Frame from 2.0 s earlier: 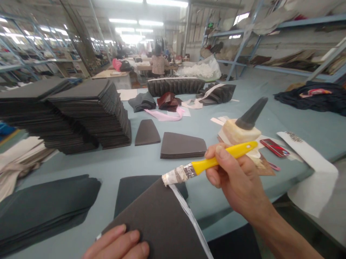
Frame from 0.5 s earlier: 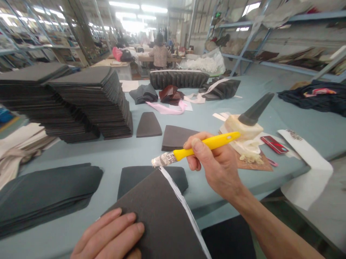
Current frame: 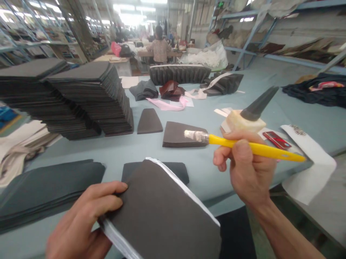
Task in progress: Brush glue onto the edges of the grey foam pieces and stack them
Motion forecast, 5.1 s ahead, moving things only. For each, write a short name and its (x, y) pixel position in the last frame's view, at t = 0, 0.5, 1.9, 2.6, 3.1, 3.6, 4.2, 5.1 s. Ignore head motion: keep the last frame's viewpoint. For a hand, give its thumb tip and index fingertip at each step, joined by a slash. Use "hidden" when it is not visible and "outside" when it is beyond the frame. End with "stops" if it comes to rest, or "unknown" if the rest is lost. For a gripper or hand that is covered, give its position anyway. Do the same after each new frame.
yellow-handled glue brush: (238, 145) (313, 192) (205, 158) (200, 163) (198, 162) (195, 164) (195, 163) (190, 167)
grey foam piece: (162, 212) (156, 198) (150, 160) (158, 177) (158, 176) (158, 176) (158, 176) (155, 177)
left hand: (115, 207)/(117, 207) (118, 200)/(118, 197) (115, 171)/(106, 170) (130, 192)/(129, 186) (130, 190)/(132, 183) stops
right hand: (237, 136)/(223, 140) (215, 218)/(215, 223) (185, 161)/(199, 164) (185, 172)/(195, 170) (184, 169)/(196, 169) (182, 171)/(199, 172) (183, 172)/(195, 169) (179, 176)/(191, 172)

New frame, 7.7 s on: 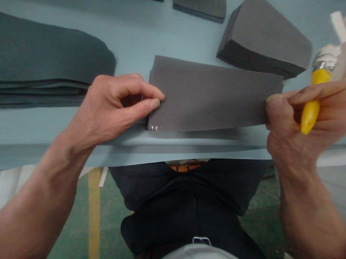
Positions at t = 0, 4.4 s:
yellow-handled glue brush: (319, 85) (292, 75)
grey foam piece: (213, 96) (223, 96)
right hand: (269, 101)/(281, 104) (248, 97)/(253, 100)

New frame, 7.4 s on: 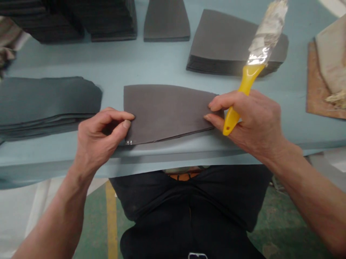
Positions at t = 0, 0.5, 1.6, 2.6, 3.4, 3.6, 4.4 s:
left hand: (129, 122)/(133, 118) (130, 122)/(133, 119) (131, 123)/(134, 120) (123, 145)/(137, 121) (121, 139)/(134, 121) (121, 141)/(134, 119) (152, 145)/(154, 128)

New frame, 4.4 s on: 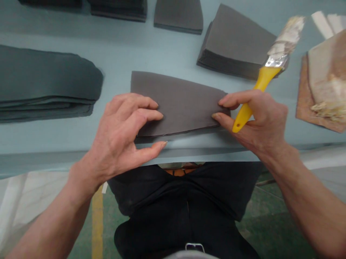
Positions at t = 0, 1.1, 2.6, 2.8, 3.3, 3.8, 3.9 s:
yellow-handled glue brush: (266, 76) (268, 74) (268, 77) (265, 81) (267, 82) (238, 96) (237, 98)
left hand: (161, 138)/(164, 120) (155, 133)/(162, 124) (190, 146)/(202, 118) (192, 148)/(202, 118) (195, 150)/(204, 118) (196, 146)/(199, 112) (196, 146)/(199, 111)
right hand: (213, 114)/(222, 107) (212, 112)/(221, 107) (213, 113)/(221, 109) (211, 115)/(223, 110) (213, 114)/(223, 113) (200, 120)/(202, 119) (199, 121)/(202, 120)

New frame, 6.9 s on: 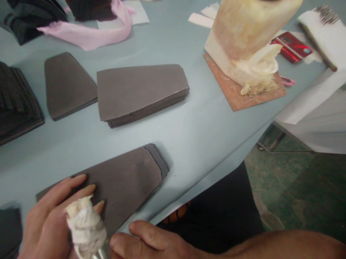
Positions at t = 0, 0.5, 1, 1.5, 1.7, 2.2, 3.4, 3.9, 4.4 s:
yellow-handled glue brush: (163, 191) (219, 171) (198, 157) (192, 157) (191, 156) (190, 156) (199, 155) (125, 168) (129, 172)
grey foam piece: (108, 189) (109, 195) (110, 190) (106, 192) (106, 192) (106, 191) (106, 195) (100, 207) (107, 202)

